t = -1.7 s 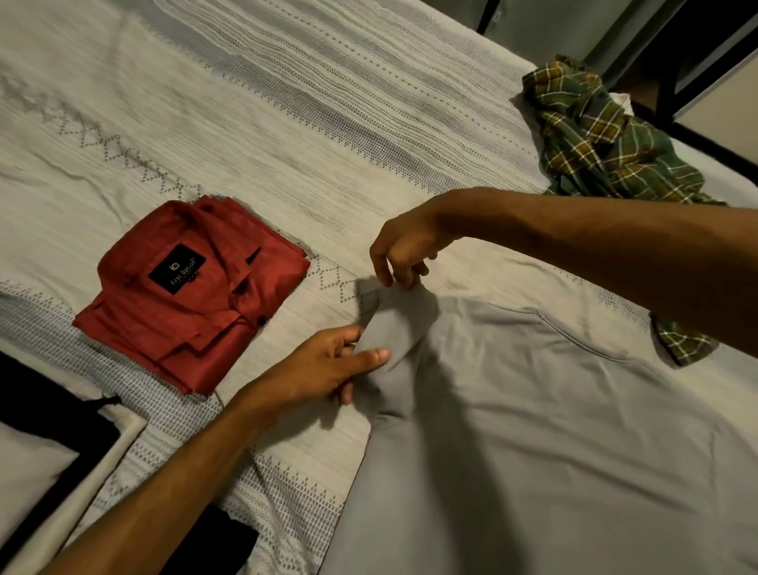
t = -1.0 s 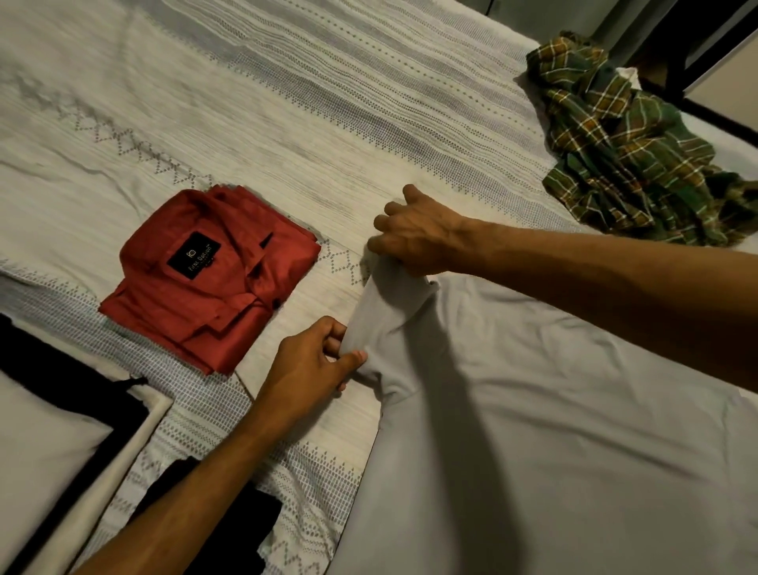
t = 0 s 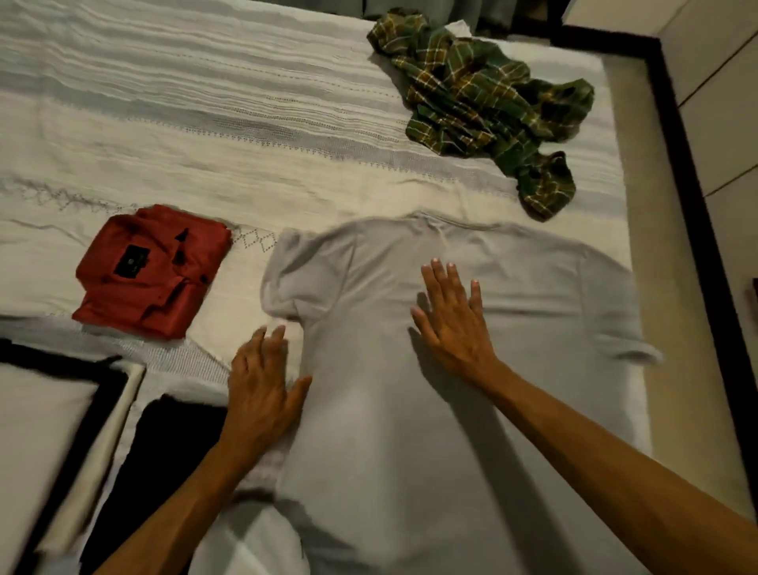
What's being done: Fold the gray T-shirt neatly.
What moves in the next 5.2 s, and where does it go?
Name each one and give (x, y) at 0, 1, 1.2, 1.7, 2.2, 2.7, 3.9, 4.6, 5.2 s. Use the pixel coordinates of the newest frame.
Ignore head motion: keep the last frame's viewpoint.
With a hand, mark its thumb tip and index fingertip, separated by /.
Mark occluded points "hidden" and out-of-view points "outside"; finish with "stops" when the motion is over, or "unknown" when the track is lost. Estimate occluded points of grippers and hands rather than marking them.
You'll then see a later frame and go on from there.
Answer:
gray T-shirt: (456, 397) (475, 482) (474, 487) (490, 537) (506, 538) (488, 368) (469, 312) (468, 322) (469, 335)
left hand: (309, 375)/(278, 336) outside outside outside outside (309, 295)/(316, 301) (319, 233)/(308, 233) (311, 365)/(306, 371) (296, 384)/(295, 393)
right hand: (420, 309)/(432, 269) outside outside outside outside (700, 324)/(686, 323) (609, 238)/(604, 245) (625, 417)/(625, 408) (648, 443)/(648, 427)

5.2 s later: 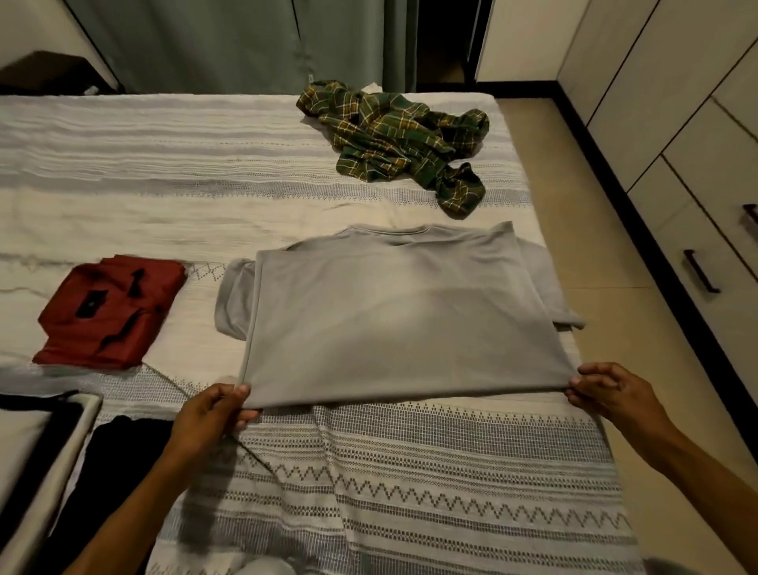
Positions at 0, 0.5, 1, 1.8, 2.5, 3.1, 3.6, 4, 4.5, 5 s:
gray T-shirt: (400, 318) (395, 346) (386, 353) (349, 340) (320, 317) (324, 316) (312, 313) (318, 317) (322, 321) (314, 315)
left hand: (245, 389)/(247, 401) (229, 420)/(219, 436) (262, 419)/(242, 400) (264, 370)/(242, 350) (223, 329)/(214, 334) (224, 329)/(217, 339) (207, 315)/(219, 338) (224, 340)/(217, 348) (214, 337)/(211, 343) (213, 323)/(216, 325)
right hand: (578, 386)/(581, 375) (582, 430)/(584, 419) (532, 389)/(538, 372) (255, 279)/(261, 266) (228, 284)/(218, 290) (234, 286)/(224, 285) (226, 276)/(234, 276) (215, 271)/(236, 269) (223, 282)/(227, 283) (250, 286)/(227, 296)

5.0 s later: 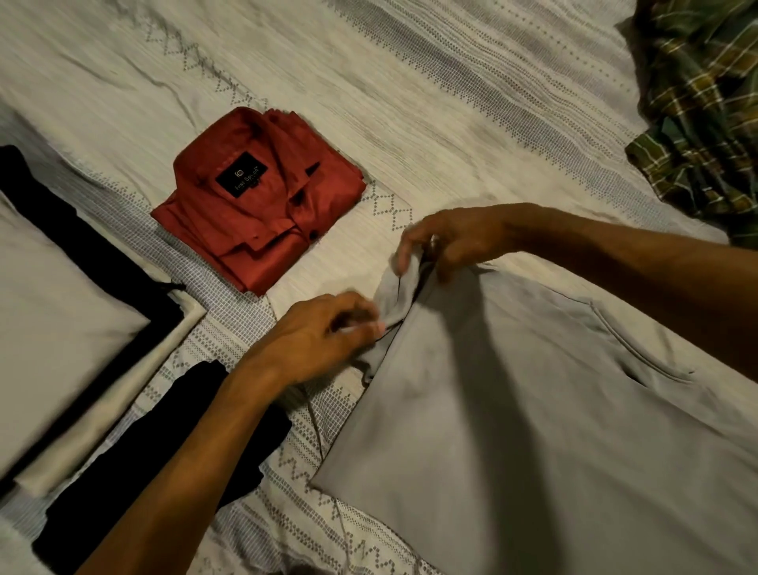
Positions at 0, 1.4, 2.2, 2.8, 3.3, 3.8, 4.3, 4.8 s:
gray T-shirt: (527, 421) (561, 447) (577, 471) (620, 497) (601, 483) (662, 559) (644, 507) (714, 538)
left hand: (381, 321)/(377, 315) (426, 405)/(417, 378) (432, 452)/(419, 381) outside/(609, 508) outside outside outside outside
right hand: (441, 281)/(404, 273) (489, 251)/(476, 252) (489, 321)/(480, 271) outside outside outside outside outside

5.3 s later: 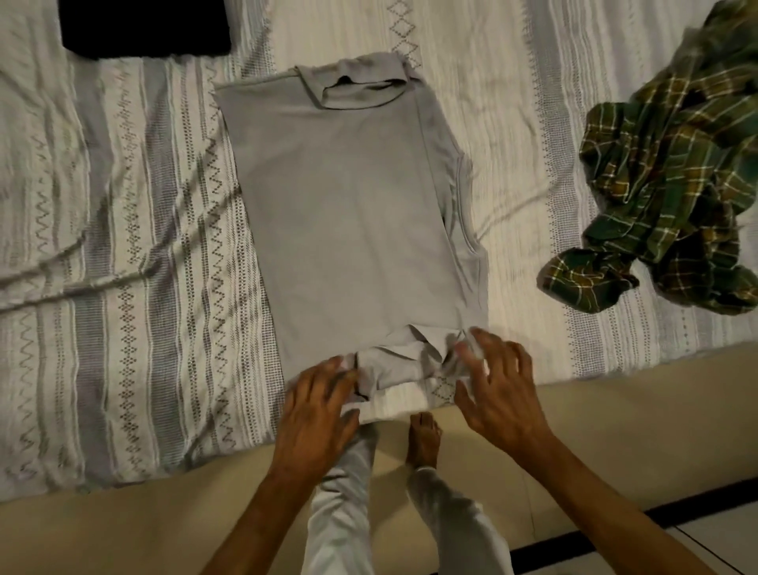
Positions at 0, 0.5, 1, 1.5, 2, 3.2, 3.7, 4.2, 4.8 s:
gray T-shirt: (355, 225) (357, 223) (357, 221) (356, 218) (357, 217) (358, 223) (360, 222) (356, 203) (357, 203)
left hand: (358, 411)/(353, 370) (362, 403)/(356, 365) (388, 373)/(379, 348) (392, 358)/(379, 373) (379, 347)/(368, 353) (365, 412)/(390, 381) (348, 366)/(378, 343) (345, 302)/(346, 283) (326, 341)/(318, 314)
right hand: (455, 385)/(457, 339) (460, 365)/(455, 338) (449, 378)/(443, 352) (454, 349)/(447, 324) (445, 318)/(451, 308) (453, 402)/(424, 365) (458, 357)/(428, 337) (442, 274)/(446, 275) (448, 272)/(445, 274)

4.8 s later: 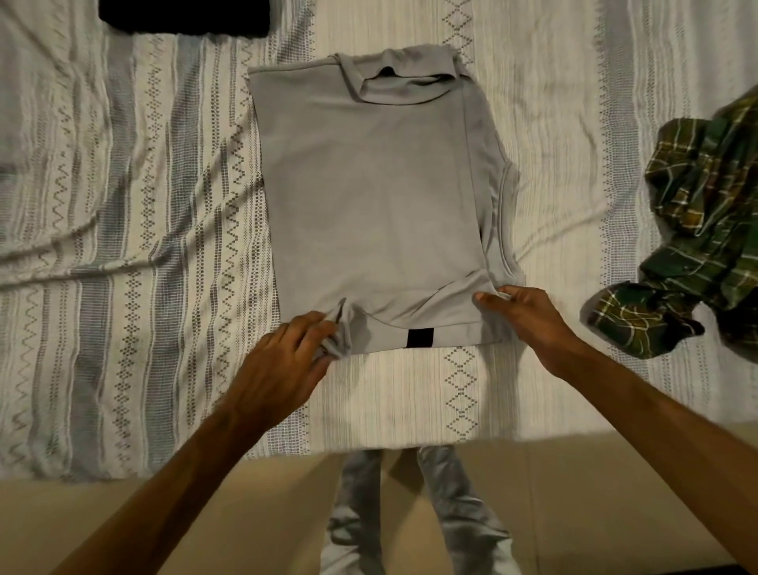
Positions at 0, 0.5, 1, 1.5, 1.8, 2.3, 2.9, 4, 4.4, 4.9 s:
gray T-shirt: (385, 207) (385, 209) (387, 208) (384, 206) (383, 206) (389, 218) (384, 193) (387, 216) (389, 214) (390, 232)
left hand: (334, 356)/(329, 325) (310, 311)/(291, 302) (333, 351)/(314, 330) (297, 323)/(283, 306) (273, 281)/(254, 269) (294, 82)/(253, 58) (299, 89)/(288, 64) (347, 137)/(349, 95) (334, 138)/(329, 119) (293, 171)/(305, 153)
right hand: (478, 294)/(474, 295) (473, 296)/(475, 292) (473, 293)/(476, 285) (480, 287)/(482, 303) (507, 233)/(514, 237) (413, 62)/(442, 30) (429, 87)/(437, 64) (406, 125)/(408, 75) (412, 149)/(420, 105) (441, 165)/(434, 142)

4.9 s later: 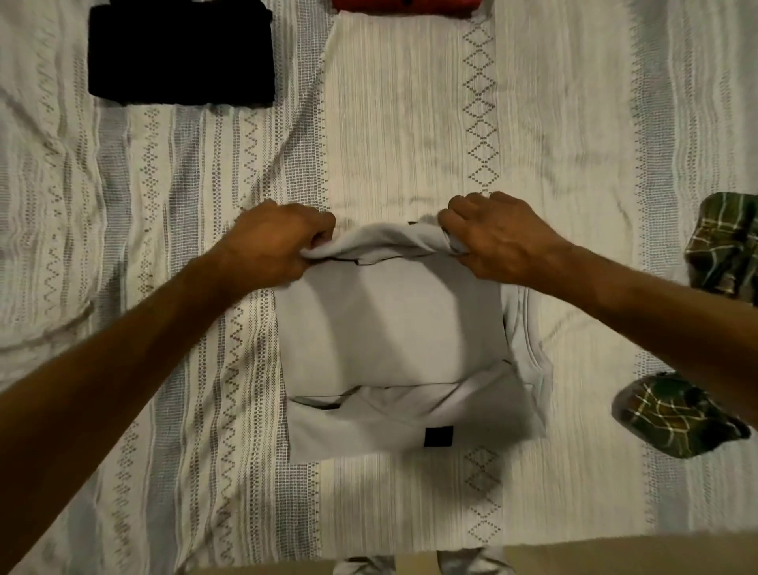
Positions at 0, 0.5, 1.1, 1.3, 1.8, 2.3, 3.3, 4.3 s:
gray T-shirt: (409, 338) (411, 349) (407, 343) (403, 342) (409, 312) (405, 316) stops
left hand: (300, 262)/(314, 248) (278, 322)/(305, 298) (318, 445)/(340, 397) (323, 430)/(341, 399) (290, 320)/(296, 322) (273, 310)/(267, 318) (290, 313)/(264, 308) (303, 319)/(318, 277)
right hand: (462, 249)/(455, 227) (502, 299)/(472, 275) (500, 411)/(466, 384) (495, 417)/(463, 388) (498, 315)/(495, 306) (427, 345)/(439, 285) (495, 322)/(516, 298) (492, 297)/(484, 271)

